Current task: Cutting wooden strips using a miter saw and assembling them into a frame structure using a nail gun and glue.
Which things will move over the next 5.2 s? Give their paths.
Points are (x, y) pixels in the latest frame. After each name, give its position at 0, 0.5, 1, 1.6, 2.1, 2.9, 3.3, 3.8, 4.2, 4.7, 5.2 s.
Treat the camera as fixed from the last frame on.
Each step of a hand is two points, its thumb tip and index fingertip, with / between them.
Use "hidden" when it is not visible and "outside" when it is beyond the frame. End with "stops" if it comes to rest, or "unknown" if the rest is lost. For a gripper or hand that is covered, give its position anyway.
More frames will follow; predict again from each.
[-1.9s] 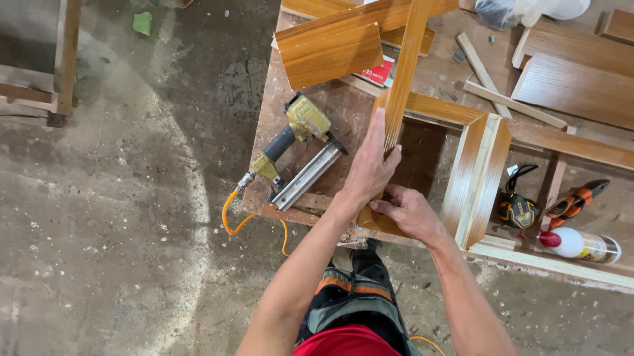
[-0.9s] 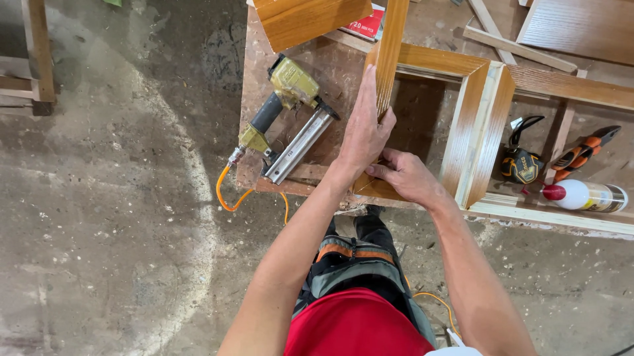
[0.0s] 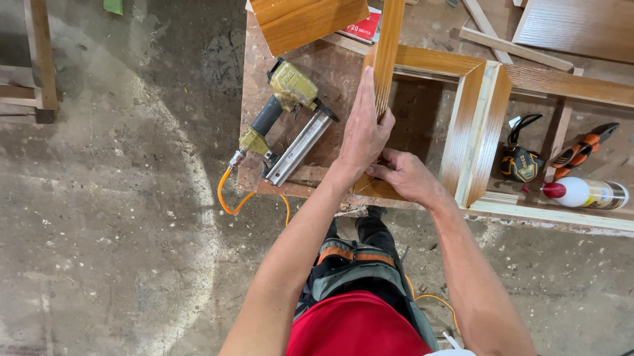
long mitered wooden strip: (384, 59) (385, 60) (385, 61) (387, 52) (389, 34) (389, 40) (390, 43) (387, 52) (386, 54) (409, 40) outside
left hand: (386, 112)/(367, 67) (386, 112)/(367, 67) (385, 112)/(367, 67) (386, 112)/(368, 67) (384, 114)/(365, 67) (387, 114)/(366, 66) (387, 114)/(367, 65) (387, 114)/(367, 66) (386, 115)/(367, 68) (401, 106)/(398, 52) (579, 315)/(585, 273)
right hand: (366, 169)/(370, 165) (367, 169)/(369, 165) (365, 169)/(367, 165) (366, 169)/(366, 165) (367, 170)/(365, 163) (367, 169)/(366, 163) (367, 169)/(367, 163) (367, 169)/(367, 164) (366, 170)/(365, 164) (371, 171)/(370, 161) (499, 332)/(486, 324)

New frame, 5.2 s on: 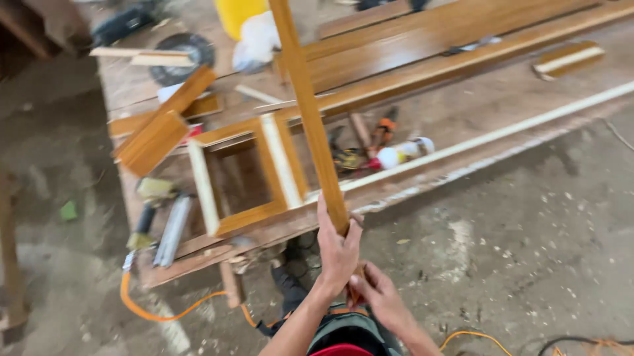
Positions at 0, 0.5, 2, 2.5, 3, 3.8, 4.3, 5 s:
long mitered wooden strip: (312, 124) (539, 180) (633, 31) (622, 56) (581, 63) outside outside outside
left hand: (354, 219)/(323, 188) (565, 283)/(541, 240) outside outside outside/(627, 101) outside unknown
right hand: (354, 277)/(349, 278) (514, 330)/(500, 321) unknown

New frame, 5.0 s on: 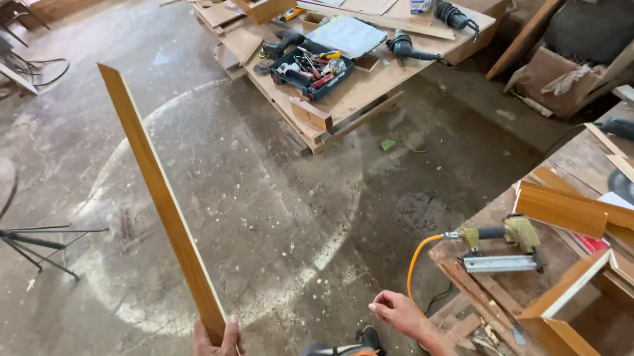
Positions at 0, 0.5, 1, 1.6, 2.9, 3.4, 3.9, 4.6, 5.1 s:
long mitered wooden strip: (166, 208) (190, 129) (284, 86) (548, 117) outside outside outside outside outside
wooden hand plane: (311, 114) (311, 114) (306, 113) (432, 301) outside outside (523, 349) outside outside
left hand: (232, 319)/(219, 316) (228, 221)/(216, 209) (259, 150)/(256, 138) (452, 161)/(460, 153) outside outside outside outside outside
right hand: (371, 306)/(374, 309) (322, 156)/(327, 142) (308, 118)/(317, 112) (401, 275)/(416, 295) (525, 349)/(515, 353) (539, 352)/(527, 351) (543, 346)/(532, 339) (568, 355)/(552, 352) (565, 350)/(543, 350)

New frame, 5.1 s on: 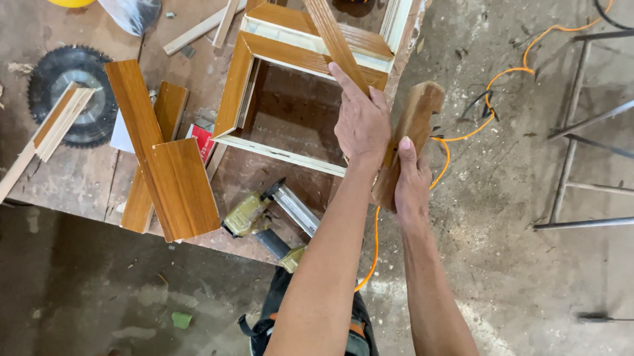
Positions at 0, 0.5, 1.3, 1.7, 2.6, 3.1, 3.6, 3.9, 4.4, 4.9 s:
long mitered wooden strip: (337, 47) (334, 51) (334, 43) (339, 49) (343, 38) (350, 43) (345, 41) (342, 43) (344, 47) (348, 46)
wooden hand plane: (409, 144) (410, 177) (407, 167) (413, 146) (410, 151) (406, 154) (403, 149) (403, 152) (402, 158) (398, 175)
right hand: (409, 142)/(397, 143) (411, 174)/(400, 167) (407, 157)/(395, 155) (408, 155)/(395, 155) (409, 145)/(392, 150) (405, 148)/(387, 155) (404, 146)/(385, 157) (406, 144)/(386, 149) (405, 153)/(392, 155) (401, 162)/(386, 164)

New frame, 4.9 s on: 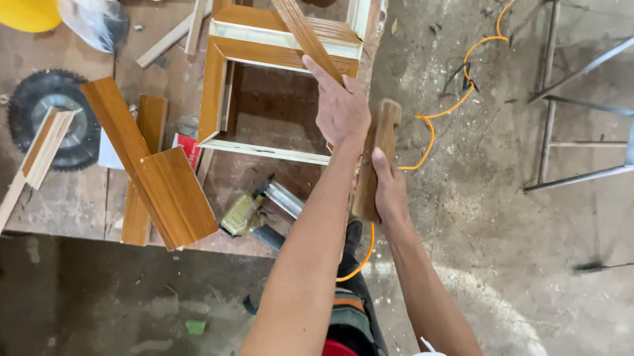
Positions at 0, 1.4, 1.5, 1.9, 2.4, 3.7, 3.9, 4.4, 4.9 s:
wooden hand plane: (377, 160) (380, 157) (382, 145) (385, 137) (380, 156) (383, 150) (382, 132) (380, 147) (384, 151)
right hand: (378, 147)/(365, 152) (382, 153)/(372, 155) (381, 142)/(372, 144) (380, 141)/(375, 135) (377, 149)/(380, 136) (383, 144)/(372, 144) (383, 128)/(372, 133) (383, 137)/(368, 137) (381, 143)/(373, 143)

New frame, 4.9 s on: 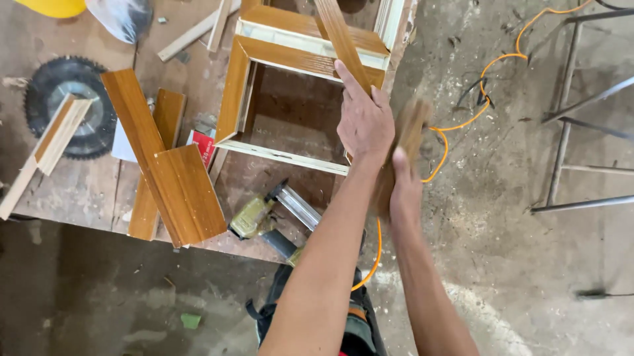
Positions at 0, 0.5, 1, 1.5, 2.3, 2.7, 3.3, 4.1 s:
wooden hand plane: (402, 158) (402, 144) (401, 151) (398, 169) (403, 162) (407, 147) (410, 138) (390, 193)
right hand: (401, 150)/(391, 149) (401, 151)/(386, 150) (400, 152)/(391, 146) (399, 159)/(395, 150) (396, 170)/(393, 159) (399, 157)/(395, 147) (399, 155)/(394, 144) (389, 190)/(386, 186)

